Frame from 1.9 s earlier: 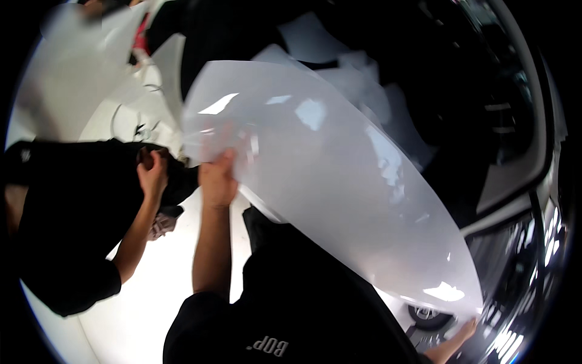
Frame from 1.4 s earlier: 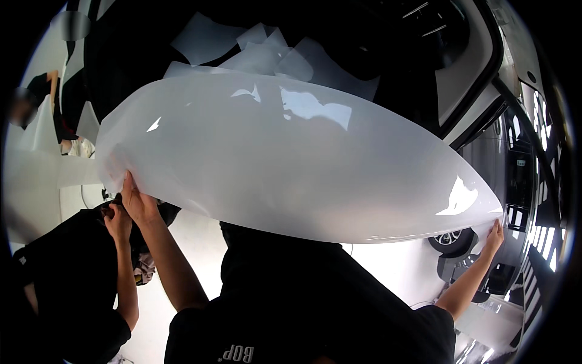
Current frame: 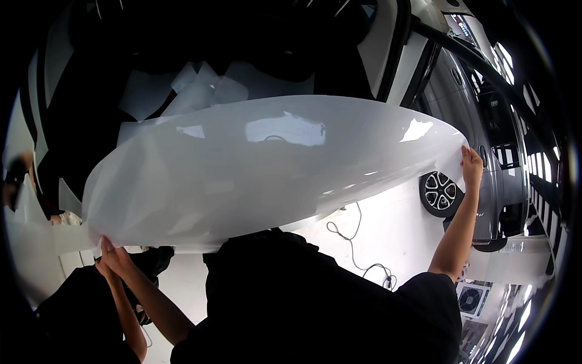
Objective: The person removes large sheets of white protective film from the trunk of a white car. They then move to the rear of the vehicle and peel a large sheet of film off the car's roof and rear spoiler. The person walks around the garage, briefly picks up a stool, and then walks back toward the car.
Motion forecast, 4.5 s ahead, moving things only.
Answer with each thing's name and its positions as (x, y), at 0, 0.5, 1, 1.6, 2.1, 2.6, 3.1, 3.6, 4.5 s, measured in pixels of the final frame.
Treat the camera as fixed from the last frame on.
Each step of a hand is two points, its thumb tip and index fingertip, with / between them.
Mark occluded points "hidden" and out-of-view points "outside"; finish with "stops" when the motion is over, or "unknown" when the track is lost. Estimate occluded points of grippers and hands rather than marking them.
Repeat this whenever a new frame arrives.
large translucent white film sheet: (268, 164) (237, 176) (228, 187) (244, 174) (244, 193) (277, 203) (276, 197) (285, 180) (380, 103)
irregular cut-out white film piece: hidden hidden hidden hidden hidden (182, 194) (182, 194) (182, 194) (196, 189)
left hand: (109, 237)/(103, 234) (100, 238)/(97, 234) (105, 207)/(102, 195) (114, 198)/(108, 185) (134, 217)/(124, 203) (184, 238)/(181, 236) (188, 236)/(184, 236) (235, 199)/(225, 188) (216, 234)/(201, 229)
right hand: (463, 146)/(461, 155) (457, 147)/(456, 155) (450, 168)/(447, 175) (456, 185)/(454, 189) (425, 195)/(427, 197) (398, 204)/(398, 208) (396, 203)/(396, 209) (403, 183)/(406, 191) (476, 144)/(470, 142)

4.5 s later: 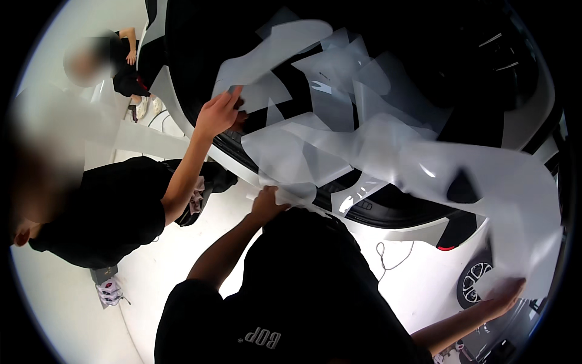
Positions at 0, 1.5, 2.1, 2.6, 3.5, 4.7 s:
large translucent white film sheet: (486, 187) (448, 221) (411, 244) (467, 294) (433, 335) hidden
irregular cut-out white film piece: (296, 157) (335, 87) (363, 124) stops
left hand: (290, 203)/(279, 191) (338, 135)/(332, 107) (324, 332)/(346, 334) outside (408, 340)/(417, 334) unknown
right hand: (522, 282)/(522, 275) (489, 292)/(494, 283) (438, 271)/(442, 264) outside outside unknown

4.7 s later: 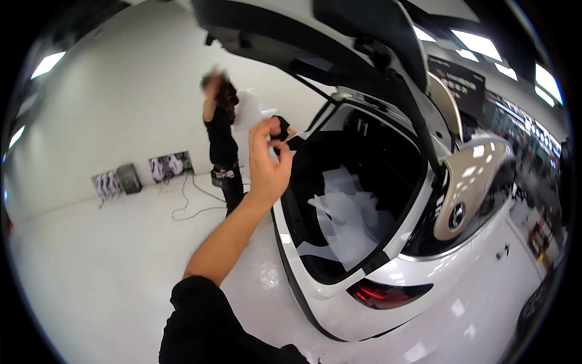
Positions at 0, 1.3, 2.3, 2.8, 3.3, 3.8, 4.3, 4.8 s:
large translucent white film sheet: hidden outside (510, 295) (525, 255) (531, 234) (528, 175) (519, 170) (519, 154)
left hand: (286, 146)/(281, 124) outside (506, 290)/(507, 290) (520, 250)/(519, 250) (525, 225)/(525, 224) (520, 151)/(518, 147) (517, 142)/(515, 140) (523, 124)/(521, 122)

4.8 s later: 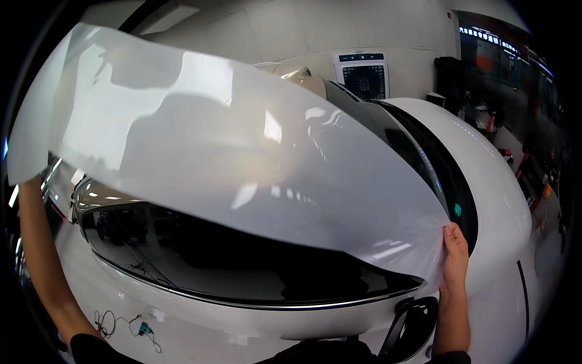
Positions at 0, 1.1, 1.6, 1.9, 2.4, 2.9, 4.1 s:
large translucent white film sheet: (232, 155) (306, 144) (276, 101) (282, 122) (282, 125) (265, 127) (271, 123)
left hand: (56, 101)/(59, 96) (248, 81)/(254, 73) (254, 106)/(261, 87) (264, 112)/(277, 94) (246, 139)/(264, 113) (240, 163)/(241, 140) (230, 156)/(238, 137)
right hand: (447, 227)/(437, 228) (340, 180)/(335, 164) (297, 107)/(298, 97) (304, 126)/(306, 115) (292, 145)/(295, 154) (291, 143)/(300, 154) (308, 148)/(298, 134)

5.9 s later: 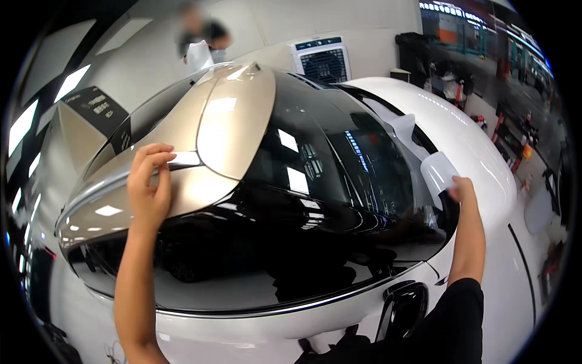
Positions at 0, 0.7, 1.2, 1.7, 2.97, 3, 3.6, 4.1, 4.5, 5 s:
large translucent white film sheet: (427, 164) (384, 109) (384, 109) (384, 109) (384, 109) (384, 109) (384, 109) hidden hidden hidden
left hand: (162, 163)/(170, 156) (158, 274)/(161, 270) (133, 151)/(135, 146) (132, 152)/(134, 150) (133, 157)/(132, 151) (132, 158)/(131, 151) (154, 339)/(150, 335) unknown
right hand: (451, 173)/(453, 181) (390, 126)/(391, 128) (253, 73)/(244, 72) (259, 66)/(253, 65) (284, 86)/(281, 89) (286, 94)/(282, 97) (245, 294)/(237, 296) outside (219, 357)/(216, 353) (262, 337)/(263, 335)

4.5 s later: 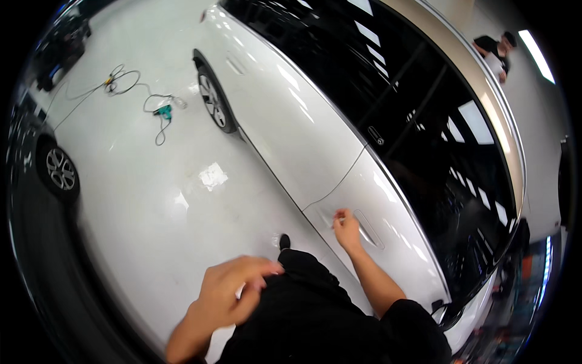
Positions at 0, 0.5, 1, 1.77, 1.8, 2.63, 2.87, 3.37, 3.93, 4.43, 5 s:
white front car door: (396, 223) (396, 223) (401, 241) (390, 220) (394, 221) (397, 244) (399, 232) (400, 210) (400, 210) (400, 210) hidden
left hand: (253, 277)/(274, 266) (170, 280)/(170, 278) (148, 163)/(152, 160) (198, 191)/(200, 188) (197, 191)/(199, 188) (145, 226)/(148, 226) (145, 257)/(145, 255) (158, 222)/(160, 224) (264, 205)/(263, 205) (278, 294)/(279, 291) outside
right hand: (338, 220)/(338, 213) (358, 234)/(359, 233) (384, 235)/(375, 228) (378, 216)/(369, 219) (379, 215)/(370, 219) (374, 241)/(360, 242) (379, 228)/(364, 234) (303, 250)/(307, 250) (184, 337)/(179, 333) outside outside

